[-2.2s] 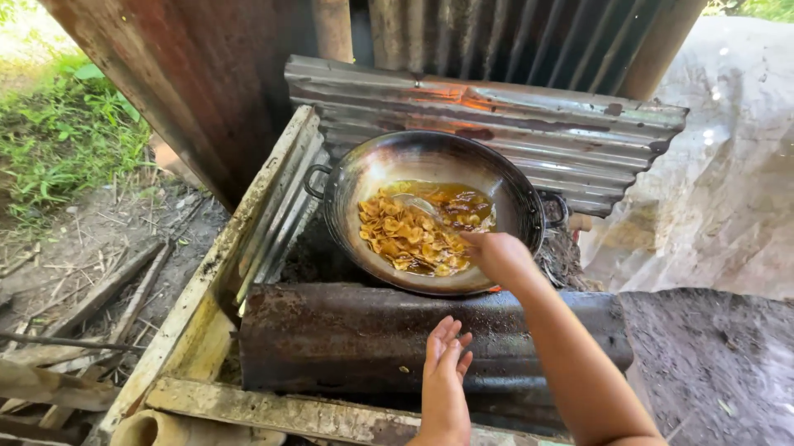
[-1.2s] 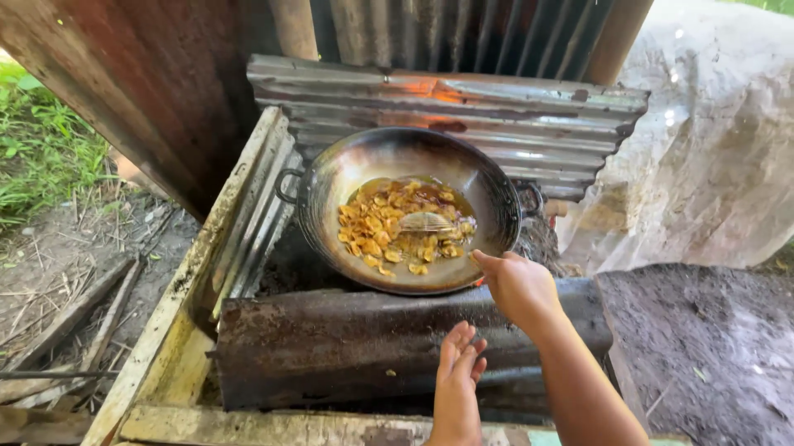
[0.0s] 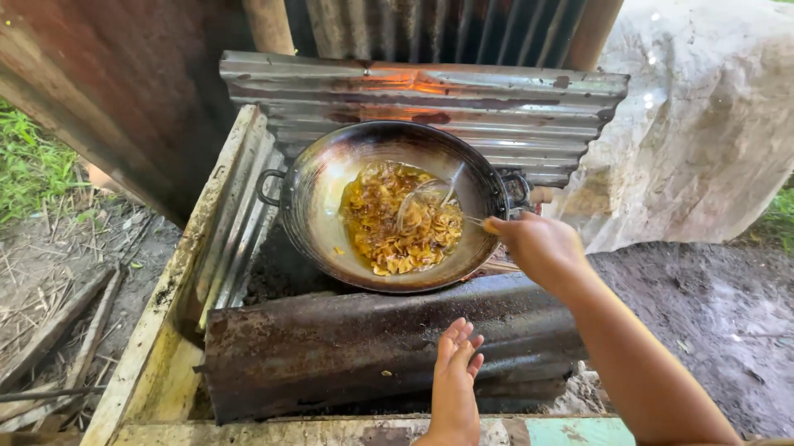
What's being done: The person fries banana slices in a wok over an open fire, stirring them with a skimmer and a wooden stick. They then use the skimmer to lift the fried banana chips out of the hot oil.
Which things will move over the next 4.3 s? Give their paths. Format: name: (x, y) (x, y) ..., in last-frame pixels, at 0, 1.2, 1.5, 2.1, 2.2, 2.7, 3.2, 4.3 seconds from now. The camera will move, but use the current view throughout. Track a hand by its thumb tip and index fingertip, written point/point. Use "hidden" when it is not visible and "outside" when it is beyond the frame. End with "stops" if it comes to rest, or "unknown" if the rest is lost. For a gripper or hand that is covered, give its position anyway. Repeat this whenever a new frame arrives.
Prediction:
small wire skimmer with wooden handle: (457, 214) (502, 221) (448, 234) (467, 236) (475, 226) (465, 220) (436, 205) (459, 216)
left hand: (464, 345)/(464, 323) (478, 352)/(477, 331) (482, 351)/(481, 330) (482, 350)/(479, 329) (482, 351)/(479, 329) (473, 351)/(471, 329) (451, 341)/(450, 317) (465, 348)/(466, 325)
right hand: (500, 235)/(487, 226) (568, 261)/(554, 243) (495, 261)/(486, 248) (510, 258)/(501, 250) (520, 249)/(512, 240) (507, 235)/(502, 226) (463, 215)/(462, 207) (496, 238)/(488, 226)

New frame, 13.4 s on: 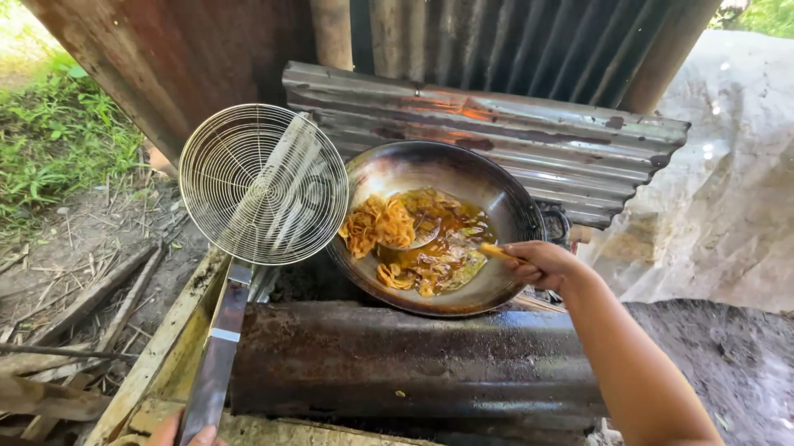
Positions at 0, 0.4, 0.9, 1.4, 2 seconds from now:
small wire skimmer with wooden handle: (457, 243) (523, 203) (513, 215) (520, 225) (450, 244)
large wire strainer with dark flat handle: (246, 248) (320, 243) (407, 253) (357, 220) (317, 227)
batch of fried banana slices: (416, 245) (459, 259) (459, 259) (459, 259) (399, 254)
scooped clump of fried banana chips: (382, 223) (449, 178) (425, 215) (376, 172) (334, 177)
left hand: (209, 426)/(200, 409) (280, 372)/(281, 366) (350, 339)/(355, 358) (297, 314)/(306, 336) (253, 337)/(257, 364)
right hand: (507, 243)/(503, 255) (598, 217)/(575, 217) (540, 250)/(530, 224) (539, 241)/(539, 242) (483, 250)/(475, 252)

